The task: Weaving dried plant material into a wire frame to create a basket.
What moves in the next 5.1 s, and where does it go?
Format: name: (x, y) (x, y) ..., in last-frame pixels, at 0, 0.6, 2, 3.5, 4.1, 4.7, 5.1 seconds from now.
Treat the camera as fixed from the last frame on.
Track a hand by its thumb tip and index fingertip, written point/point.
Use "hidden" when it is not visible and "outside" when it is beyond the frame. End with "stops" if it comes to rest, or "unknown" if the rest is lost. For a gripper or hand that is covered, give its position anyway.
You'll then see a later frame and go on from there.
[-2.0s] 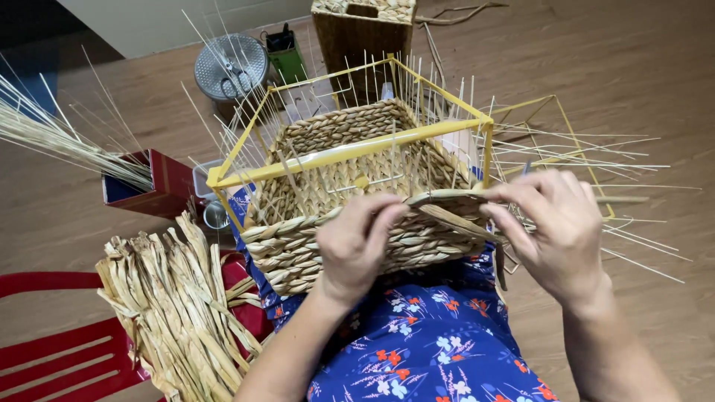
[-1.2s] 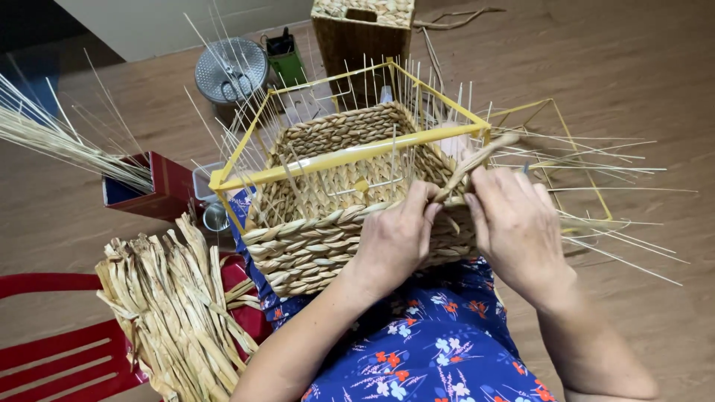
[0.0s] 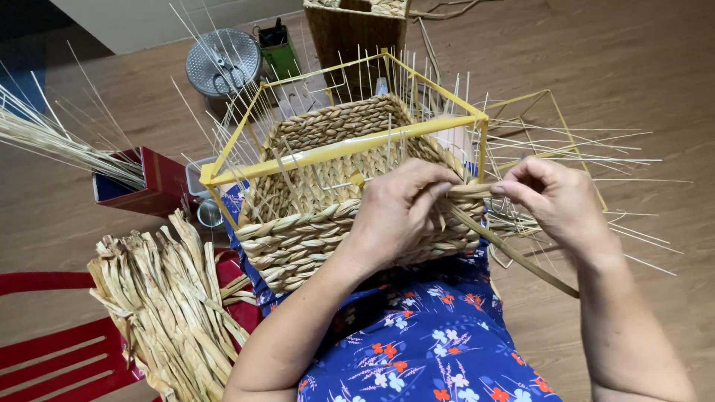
dried plant strand: (508, 251) hidden (610, 175) (516, 78) (485, 123) (572, 147) (538, 129)
left hand: (446, 188)/(451, 176) (441, 183)/(434, 168) (453, 187)/(454, 175) (472, 205)/(460, 201) (463, 182)/(462, 175) (460, 213)/(480, 175) (485, 189)/(481, 170)
right hand: (500, 187)/(506, 181) (441, 230)/(459, 215) (480, 191)/(482, 177) (475, 188)/(468, 170) (500, 138)/(490, 134) (571, 172)/(522, 175) (496, 166)/(495, 155)

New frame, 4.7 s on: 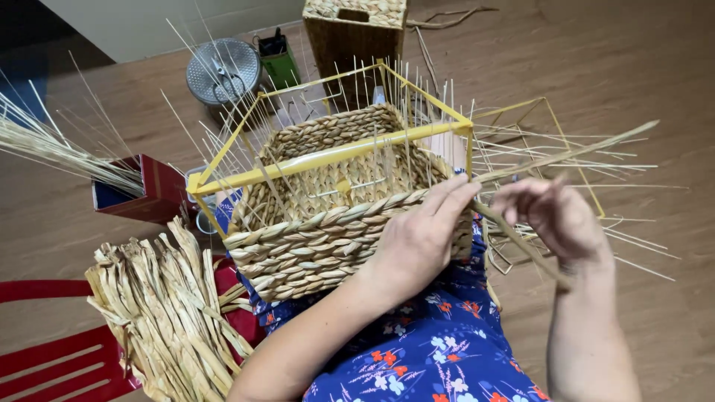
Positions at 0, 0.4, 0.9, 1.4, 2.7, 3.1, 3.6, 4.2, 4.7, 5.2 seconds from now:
woven basket with yellow wire frame: (338, 194) (338, 196) (302, 187) (384, 185) (356, 197) (338, 199) (344, 192) (350, 189) (339, 189) (335, 190)
dried plant strand: hidden hidden hidden (442, 279) (315, 323) (307, 313) (309, 314) (346, 168) (302, 208) (292, 214)
dried plant strand: (564, 154) (534, 135) (493, 109) (342, 146) (297, 232) (316, 213) (360, 199) (348, 208) (338, 216) (336, 225)
left hand: (453, 219)/(473, 182) (478, 194)/(474, 175) (402, 135)/(404, 124) (234, 204)/(217, 194) (232, 243)/(230, 234) (241, 233)/(238, 220) (231, 222)/(239, 217) (240, 225)/(242, 219) (251, 220)/(252, 208) (240, 224)/(231, 197)
right hand: (565, 177)/(517, 180) (491, 171)/(489, 160) (484, 198)/(483, 181) (546, 144)/(525, 131) (261, 234)/(248, 217) (251, 245)/(229, 229) (281, 284)/(250, 275) (280, 205)/(267, 191) (303, 216)/(300, 196) (323, 247)/(291, 243)

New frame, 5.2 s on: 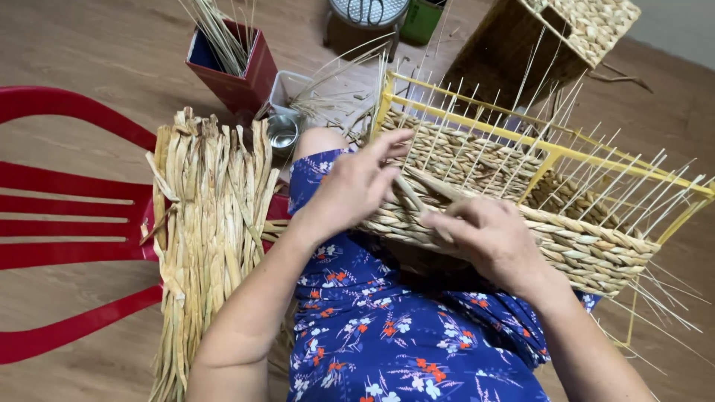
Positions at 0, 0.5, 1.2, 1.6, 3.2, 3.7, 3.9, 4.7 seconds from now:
woven basket with yellow wire frame: (516, 201) (518, 204) (515, 203) (512, 196) (515, 193) (515, 193) (515, 193) (500, 196)
dried plant strand: (445, 190) (451, 208) (460, 231) (473, 232) (473, 232) (473, 232) (473, 232) (448, 231)
dried plant strand: (419, 207) (440, 164) (449, 190) (487, 200) hidden (440, 190) (440, 190) hidden
long dried plant strand: hidden hidden hidden hidden (495, 205) outside outside (566, 255)
left hand: (399, 169)/(407, 136) (415, 170)/(413, 162) (429, 161)/(431, 160) (280, 176)/(282, 170) unknown
right hand: (453, 240)/(433, 218) (443, 181)/(436, 152) (466, 200)/(481, 196) (543, 220)/(542, 217) (505, 207)/(494, 199) outside unknown

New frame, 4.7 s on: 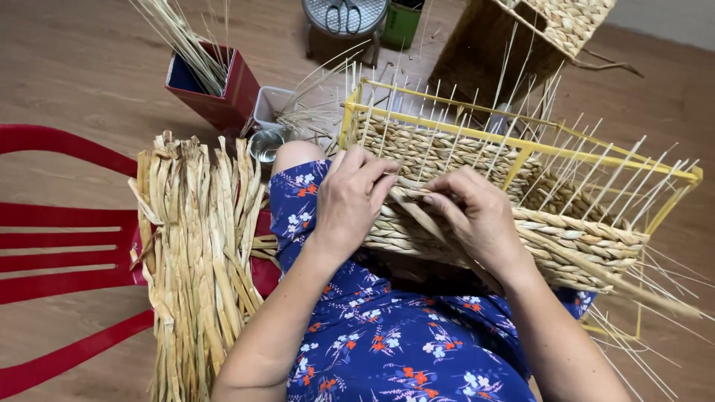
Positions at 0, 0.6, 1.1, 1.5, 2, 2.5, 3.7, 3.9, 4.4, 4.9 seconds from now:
dried plant strand: (441, 237) (433, 270) (437, 258) (502, 186) (465, 187) (454, 191) (449, 220) (461, 235) (456, 219) (503, 194)
long dried plant strand: (564, 257) (561, 251) (558, 239) (567, 248) (447, 219) (551, 296) (589, 248) hidden hidden hidden
left hand: (395, 178)/(393, 165) (383, 202)/(382, 192) (399, 174)/(392, 163) (415, 191)/(414, 178) (413, 178)/(414, 172) (399, 160)/(398, 153) (443, 181)/(446, 174) (437, 184)/(446, 177) (453, 175)/(448, 163) (462, 191)/(460, 184)
right hand: (429, 199)/(434, 186) (411, 195)/(413, 175) (412, 214)/(408, 200) (451, 191)/(439, 166) (456, 195)/(464, 177) (447, 222)/(465, 199) (459, 207)/(464, 191) (461, 203)/(467, 182) (472, 246)/(454, 225) (496, 198)/(487, 161)

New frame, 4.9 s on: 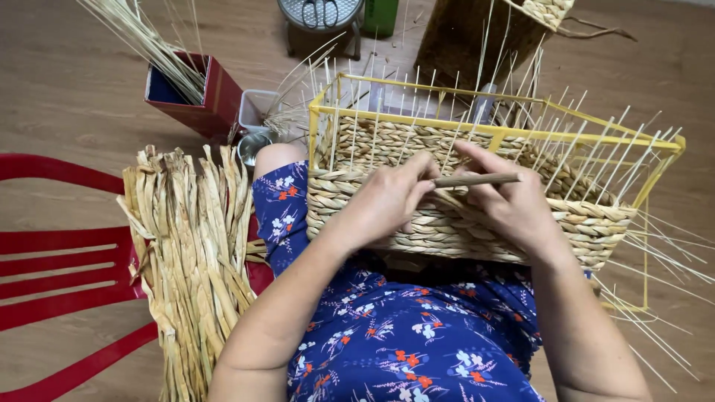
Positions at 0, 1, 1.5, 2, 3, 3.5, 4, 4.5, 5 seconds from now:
long dried plant strand: hidden (491, 251) (491, 251) (491, 251) (491, 251) (491, 251) (491, 251) (448, 218) (443, 217)
long yellowish dried plant strand: hidden hidden hidden hidden (327, 207) (577, 228) (580, 239) (584, 250) (568, 238)
left hand: (434, 181)/(431, 174) (398, 169)/(407, 147) (200, 233)/(196, 224) (230, 242)/(212, 239) (246, 240)/(261, 229) (430, 269)/(434, 241) (436, 181)/(441, 161) (437, 184)/(438, 173) (424, 204)/(427, 192)
right hand: (471, 184)/(458, 147) (520, 190)/(528, 183) (568, 204)/(568, 204) (546, 204)/(543, 207) (534, 239)/(536, 216) (675, 271)/(658, 263) unknown

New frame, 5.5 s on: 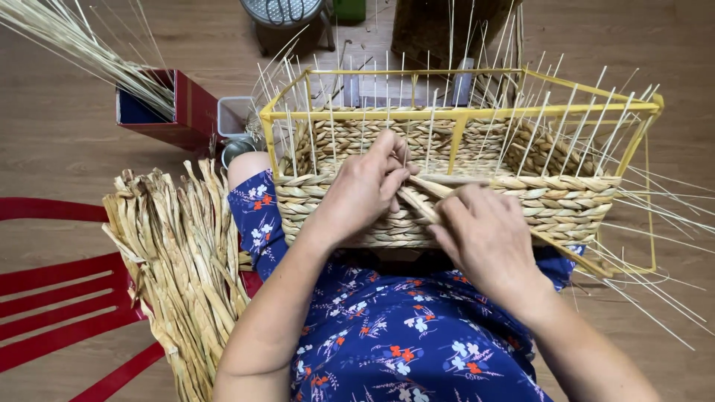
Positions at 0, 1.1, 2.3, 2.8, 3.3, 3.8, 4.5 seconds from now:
long dried plant strand: (422, 208) (465, 268) hidden (578, 246) (469, 209) (471, 210) (473, 216)
long yellowish dried plant strand: (542, 237) (560, 191) (549, 197) (441, 69) (420, 95) (427, 103) (450, 116)
left hand: (408, 167)/(401, 156) (427, 173)/(428, 165) (457, 191)/(454, 177) (437, 181)/(426, 179) (444, 172)/(451, 162) (450, 171)/(457, 166) (442, 163)/(447, 154)
right hand: (430, 228)/(444, 212) (476, 186)/(479, 149) (490, 204)/(503, 188) (452, 174)/(447, 159) (466, 161)/(472, 130) (460, 168)/(460, 143) (477, 170)/(474, 156)

